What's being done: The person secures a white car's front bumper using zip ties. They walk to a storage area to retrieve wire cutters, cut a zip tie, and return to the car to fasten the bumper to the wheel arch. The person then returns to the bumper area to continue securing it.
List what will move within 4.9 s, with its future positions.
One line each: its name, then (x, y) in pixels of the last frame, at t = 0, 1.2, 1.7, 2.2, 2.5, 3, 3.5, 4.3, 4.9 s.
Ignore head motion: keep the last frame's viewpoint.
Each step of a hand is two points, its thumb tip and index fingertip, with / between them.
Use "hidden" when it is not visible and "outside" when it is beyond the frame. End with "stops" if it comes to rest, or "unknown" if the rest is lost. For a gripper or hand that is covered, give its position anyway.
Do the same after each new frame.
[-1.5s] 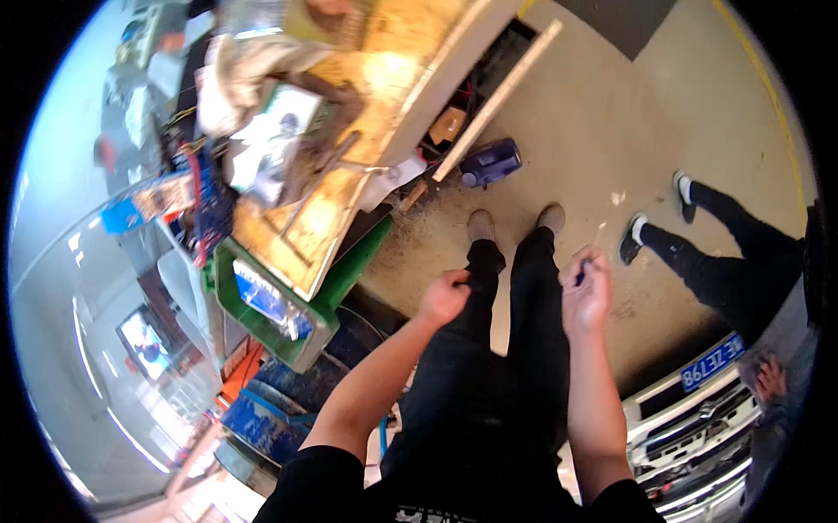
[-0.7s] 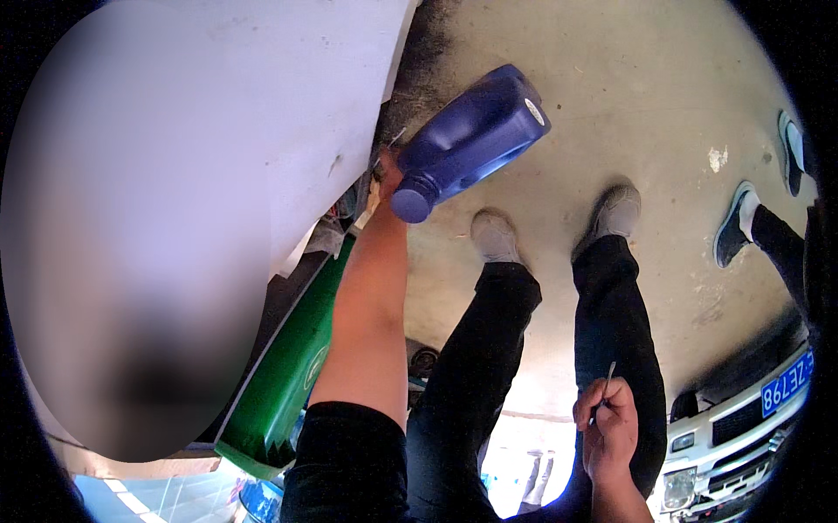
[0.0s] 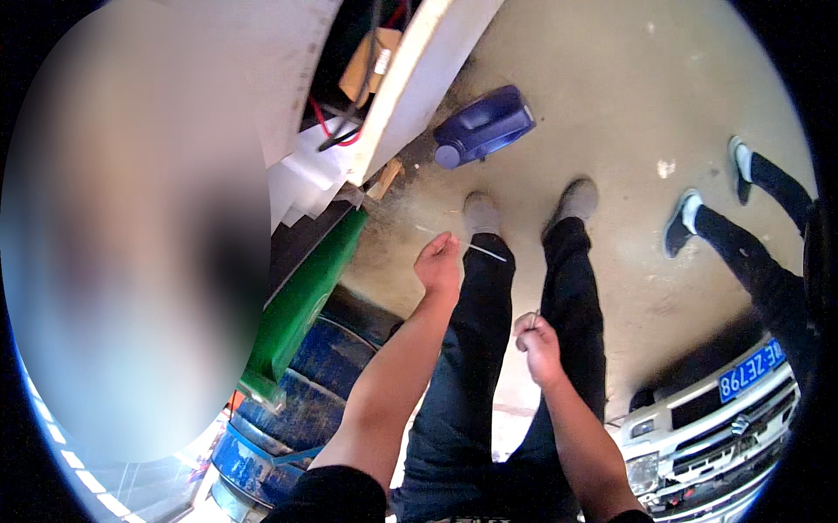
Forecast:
white zip tie: (465, 245) outside outside outside outside outside outside (566, 518) (597, 463)
small blue-handled screwdriver: (534, 322) outside hidden hidden hidden outside outside (571, 519) (606, 459)
left hand: (455, 240)/(449, 233) outside outside outside outside outside outside (579, 511)/(578, 509) (603, 457)/(605, 454)
right hand: (522, 334)/(520, 333) outside outside outside outside outside outside (570, 519)/(569, 519) (607, 462)/(607, 461)

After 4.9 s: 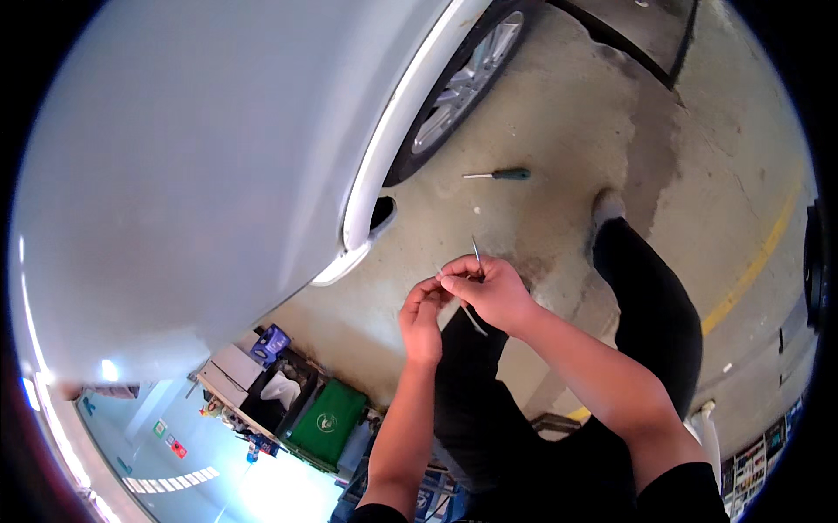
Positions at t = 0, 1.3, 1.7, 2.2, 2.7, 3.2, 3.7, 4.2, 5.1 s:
white zip tie: (466, 311) (437, 274) (434, 273) (434, 273) (435, 273) (435, 273) (444, 267) (423, 272) (385, 241)
small blue-handled screwdriver: (478, 260) (416, 227) (412, 225) (411, 224) (411, 225) (411, 226) (412, 229) (402, 219) (410, 219)
left hand: (434, 292)/(442, 279) (383, 247)/(388, 248) (382, 245)/(388, 246) (382, 245)/(387, 246) (381, 244)/(388, 248) (381, 245)/(389, 248) (378, 246)/(387, 233) (381, 243)/(389, 241) (385, 243)/(389, 239)
right hand: (447, 281)/(444, 281) (394, 245)/(399, 246) (393, 244)/(398, 244) (393, 245)/(399, 244) (392, 245)/(400, 245) (391, 246)/(399, 244) (393, 239)/(395, 237) (388, 232)/(378, 226) (405, 222)/(397, 208)

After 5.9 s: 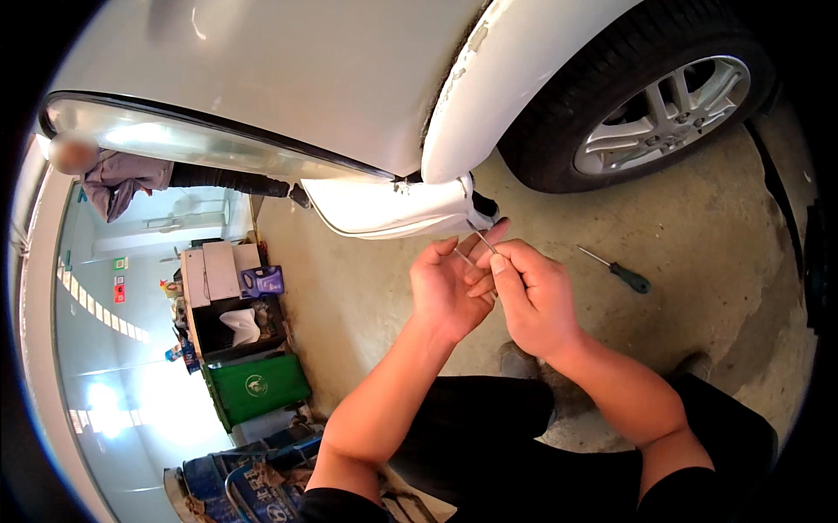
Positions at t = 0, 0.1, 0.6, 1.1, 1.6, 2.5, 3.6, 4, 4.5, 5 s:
white zip tie: (467, 260) (470, 253) (470, 239) (538, 271) (573, 285) hidden hidden hidden hidden (578, 277)
small blue-handled screwdriver: (488, 245) (490, 244) (484, 237) (473, 229) (474, 232) (473, 218) (473, 224) (479, 220) (507, 259) (505, 270)
left hand: (457, 238)/(488, 226) (461, 232)/(491, 219) (469, 228)/(491, 215) (469, 209)/(471, 215) (462, 213)/(464, 212) (467, 219)/(476, 214) (463, 216)/(479, 209) (467, 214)/(493, 213) (469, 209)/(479, 204) (468, 208)/(467, 206)
right hand: (497, 261)/(490, 265) (499, 260)/(489, 261) (504, 269)/(498, 235) (485, 277)/(493, 255) (490, 242)/(472, 252) (479, 256)/(496, 240) (479, 235)/(484, 244) (500, 254)/(498, 228) (517, 275)/(512, 235) (510, 286)/(501, 254)

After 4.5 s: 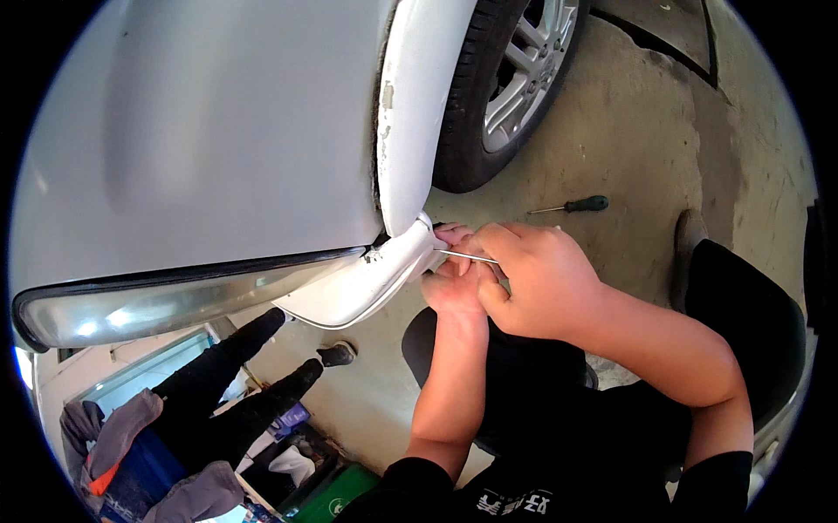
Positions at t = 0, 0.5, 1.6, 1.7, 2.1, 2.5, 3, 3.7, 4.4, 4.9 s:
white zip tie: hidden (546, 236) hidden hidden hidden (519, 253) (522, 249) (528, 251) (555, 277) (474, 267)
small blue-handled screwdriver: (484, 260) (488, 270) (442, 247) (444, 248) (448, 259) (452, 269) (451, 267) (450, 283) (546, 209) (556, 236)
left hand: (425, 245)/(430, 236) (423, 245)/(422, 244) (421, 252)/(429, 238) (420, 253)/(431, 234) (428, 263)/(448, 240) (421, 247)/(434, 240) (413, 239)/(433, 229) (420, 241)/(440, 234) (499, 248)/(501, 229) (487, 285)/(482, 260)
right hand: (501, 267)/(476, 239) (501, 279)/(477, 260) (464, 271)/(480, 257) (459, 271)/(472, 267) (442, 281)/(453, 270) (475, 271)/(460, 280) (477, 273)/(469, 281) (480, 289)/(472, 297) (567, 213)/(564, 211) (464, 254)/(457, 247)

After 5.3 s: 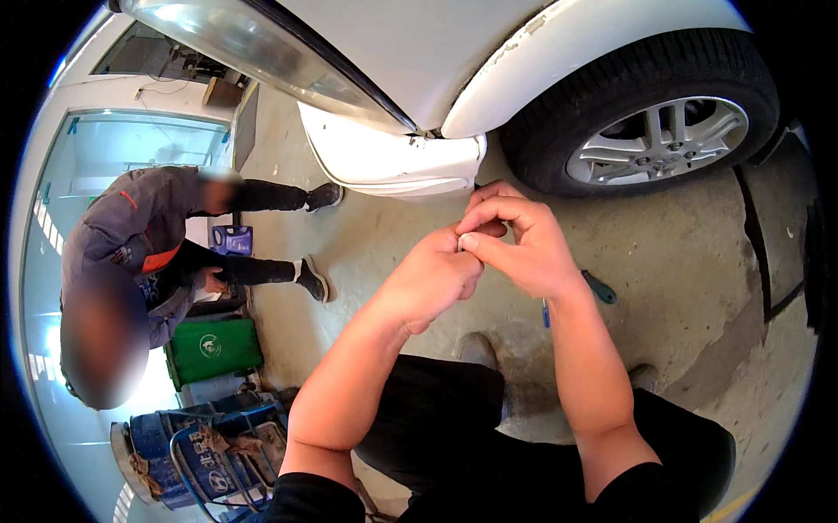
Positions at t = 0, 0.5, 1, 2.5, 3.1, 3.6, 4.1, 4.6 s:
white zip tie: (476, 228) (468, 217) (459, 263) (457, 258) (450, 211) (437, 199) (433, 211) (432, 214)
left hand: (473, 263)/(497, 237) (474, 221)/(479, 228) (463, 215)/(469, 228) (451, 216)/(451, 210) (447, 216)/(447, 204) (440, 207)/(445, 205) (440, 223)/(440, 212) (436, 220)/(438, 221)
right hand: (471, 241)/(468, 230) (477, 202)/(477, 201) (473, 195)/(483, 190) (453, 163)/(443, 171) (463, 134)/(459, 156) (490, 201)/(483, 200) (465, 188)/(448, 175) (477, 195)/(470, 195)

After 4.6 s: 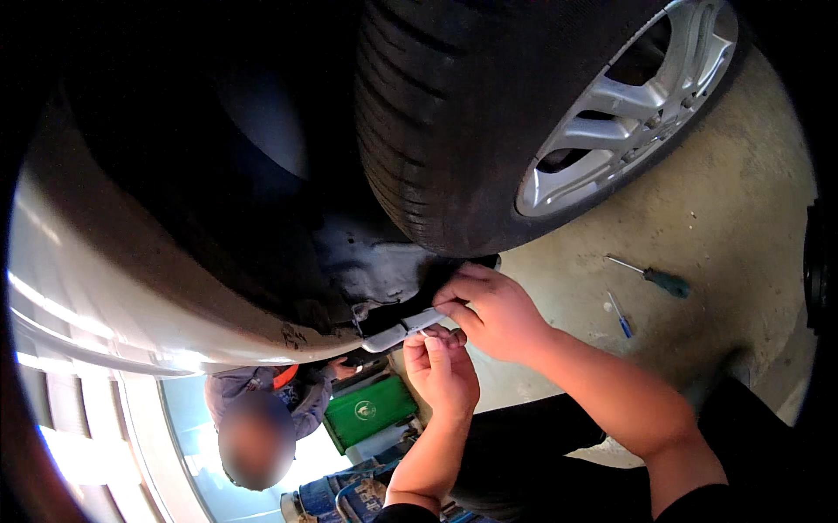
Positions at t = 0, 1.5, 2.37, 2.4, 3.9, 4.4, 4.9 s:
white zip tie: (424, 333) (408, 331) (420, 332) (422, 333) (424, 326) (417, 320) (405, 306)
right hand: (451, 306)/(449, 303) (405, 300)/(390, 260) (392, 278)/(373, 250) (392, 277)/(373, 249) (374, 246)/(386, 240) (361, 242)/(378, 239) (353, 238)/(368, 231)

